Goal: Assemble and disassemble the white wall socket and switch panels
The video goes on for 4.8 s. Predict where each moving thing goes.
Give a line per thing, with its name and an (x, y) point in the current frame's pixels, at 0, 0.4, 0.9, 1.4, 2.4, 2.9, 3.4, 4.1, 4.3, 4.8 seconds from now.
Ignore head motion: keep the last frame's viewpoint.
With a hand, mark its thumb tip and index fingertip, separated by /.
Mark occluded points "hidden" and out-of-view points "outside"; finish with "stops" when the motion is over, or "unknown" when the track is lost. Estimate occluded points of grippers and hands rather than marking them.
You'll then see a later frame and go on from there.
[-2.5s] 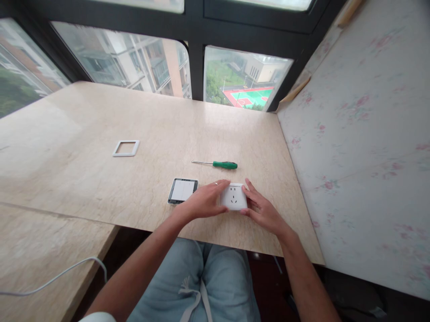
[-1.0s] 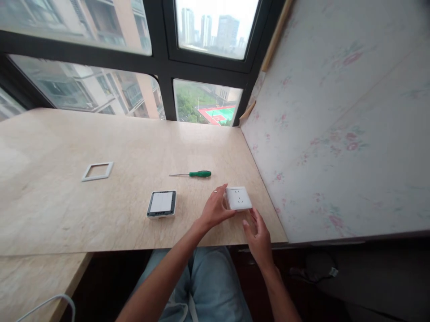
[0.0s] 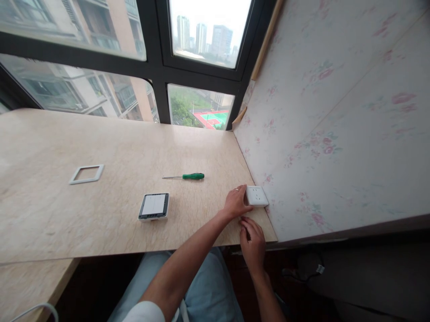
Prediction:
white wall switch panel: (154, 206) (154, 206) (154, 206) (154, 206) (154, 206) (154, 206) (164, 209) stops
white switch cover frame: (87, 174) (87, 174) (87, 174) (88, 178) (156, 193) (156, 205) (161, 208) stops
left hand: (253, 208)/(247, 185) (235, 213)/(234, 192) (152, 245)/(158, 244) (143, 248)/(153, 242) (129, 225)/(128, 215) (158, 221)/(147, 192) (162, 228)/(154, 194) (160, 221)/(156, 197) stops
right hand: (245, 227)/(239, 221) (244, 228)/(239, 223) (173, 194)/(173, 191) (92, 191)/(92, 168) (162, 205)/(165, 175) (161, 220)/(162, 190) (169, 220)/(166, 193) (168, 222)/(167, 194) (169, 221)/(167, 193) (170, 221)/(166, 197)

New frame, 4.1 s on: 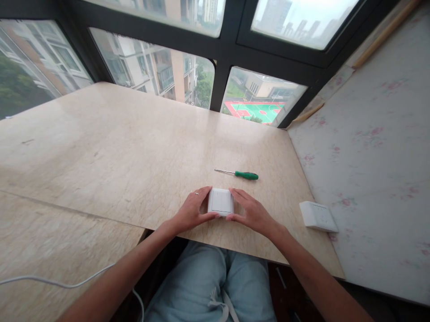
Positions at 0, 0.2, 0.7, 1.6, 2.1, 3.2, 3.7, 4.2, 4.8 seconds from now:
white wall switch panel: (220, 202) (221, 202) (221, 202) (221, 203) (222, 203) (229, 201) (278, 204) (299, 209) (297, 210)
white switch cover frame: (220, 201) (221, 201) (221, 202) (221, 202) (222, 203) (230, 201) (280, 203) (300, 209) (298, 209)
left hand: (218, 215)/(213, 188) (218, 215)/(213, 188) (218, 215)/(215, 189) (216, 220)/(214, 186) (217, 213)/(214, 187) (225, 216)/(220, 185) (274, 217)/(268, 186) (295, 223)/(289, 192) (255, 208)/(256, 192)
right hand: (226, 218)/(226, 189) (226, 217)/(226, 188) (226, 217)/(224, 192) (231, 223)/(238, 195) (247, 227)/(249, 210) (240, 215)/(239, 198) (290, 241)/(285, 237) (286, 248)/(281, 249) (287, 239)/(283, 241)

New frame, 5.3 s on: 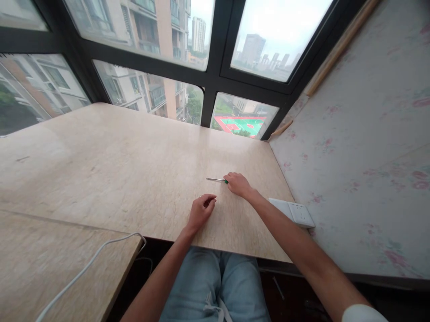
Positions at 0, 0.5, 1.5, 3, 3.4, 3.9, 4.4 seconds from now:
white wall socket panel: (301, 215) (301, 215) (301, 215) (301, 215) (301, 215) (301, 215) (292, 213)
white socket cover frame: (301, 214) (301, 214) (301, 214) (301, 214) (301, 214) (301, 214) (292, 212)
green-handled screwdriver: (224, 181) (267, 184) (273, 192) (281, 196) stops
left hand: (215, 199)/(217, 198) (215, 198)/(217, 198) (215, 199)/(216, 197) (213, 201)/(214, 199) (214, 200)/(212, 196) (273, 218)/(268, 199) (278, 223)/(282, 195)
right hand: (229, 182)/(224, 182) (273, 185)/(265, 185) (272, 189)/(263, 189) (235, 204)/(231, 205) (238, 211)/(234, 211) (294, 225)/(289, 196) (296, 223)/(287, 205)

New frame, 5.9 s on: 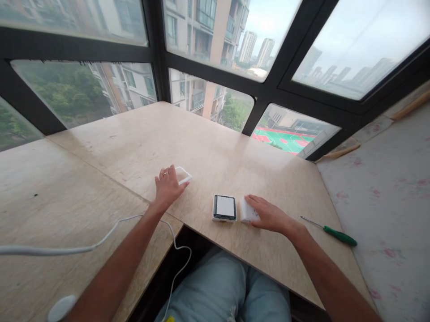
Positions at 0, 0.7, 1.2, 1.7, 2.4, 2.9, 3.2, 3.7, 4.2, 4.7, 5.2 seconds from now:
white wall socket panel: (249, 210) (254, 217) (259, 226) (262, 234) (271, 237) (274, 238) (272, 235) (268, 228) (267, 228) (269, 232) (272, 234)
white socket cover frame: (251, 210) (256, 217) (264, 226) (267, 234) (272, 237) (277, 239) (272, 235) (268, 226) (266, 228) (272, 232) (277, 235)
left hand: (186, 182)/(173, 165) (251, 234)/(256, 204) (265, 248)/(252, 206) (271, 256)/(258, 216) (274, 248)/(268, 216) (273, 251)/(270, 218) (271, 243)/(268, 214) (271, 238)/(265, 211) (270, 238)/(262, 212) (272, 244)/(265, 213) (281, 250)/(265, 215)
right hand: (253, 222)/(242, 199) (252, 226)/(246, 206) (262, 245)/(251, 210) (271, 255)/(252, 219) (274, 253)/(262, 220) (280, 256)/(265, 219) (276, 251)/(264, 221) (271, 240)/(261, 223) (273, 240)/(260, 221) (277, 247)/(263, 215) (275, 254)/(264, 218)

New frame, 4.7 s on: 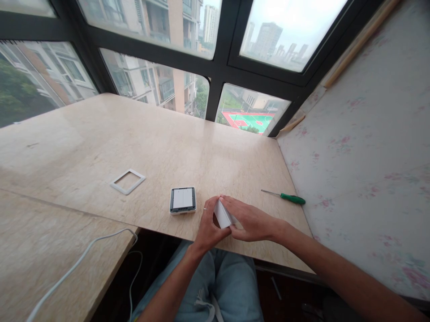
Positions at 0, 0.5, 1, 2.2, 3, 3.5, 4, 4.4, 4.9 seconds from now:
white wall socket panel: (222, 215) (225, 216) (226, 216) (224, 214) (222, 211) (221, 207) stops
white socket cover frame: (226, 214) (231, 215) (231, 215) (219, 178) (159, 166) stops
green-handled screwdriver: (284, 196) (284, 196) (284, 196) (284, 196) (284, 196) (282, 195) (280, 191) (279, 207) (258, 193)
left hand: (229, 224)/(220, 197) (236, 229)/(221, 200) (235, 229)/(221, 199) (223, 229)/(211, 201) (221, 226)/(214, 200) (214, 219)/(217, 199) (219, 218)/(217, 199) (223, 219)/(214, 198) (223, 219)/(214, 198)
right hand: (233, 227)/(218, 200) (230, 234)/(219, 202) (229, 233)/(219, 202) (213, 192)/(215, 165) (171, 178)/(170, 167) (286, 195)/(279, 189) (285, 194)/(288, 186) (281, 180)/(277, 177) (262, 171)/(260, 186)

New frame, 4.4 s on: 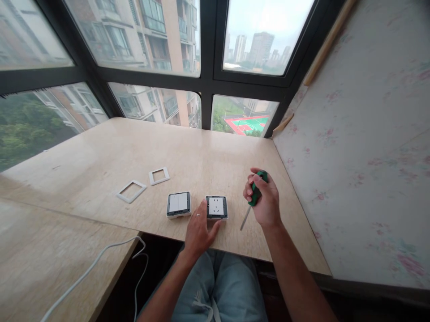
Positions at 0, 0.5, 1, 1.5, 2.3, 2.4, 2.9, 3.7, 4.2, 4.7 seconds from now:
green-handled screwdriver: (253, 200) (234, 188) (221, 185) (219, 185) (217, 185) (221, 190) stops
left hand: (217, 220)/(207, 200) (218, 220)/(207, 200) (218, 220)/(208, 201) (223, 211)/(215, 194) stops
right hand: (256, 175)/(255, 174) (240, 170)/(242, 184) (218, 170)/(221, 177) (220, 180)/(223, 175) (220, 190)/(217, 173) (218, 179)/(231, 172) (219, 181)/(230, 176) (233, 190)/(221, 178) (231, 192)/(219, 183) (229, 190)/(217, 176)

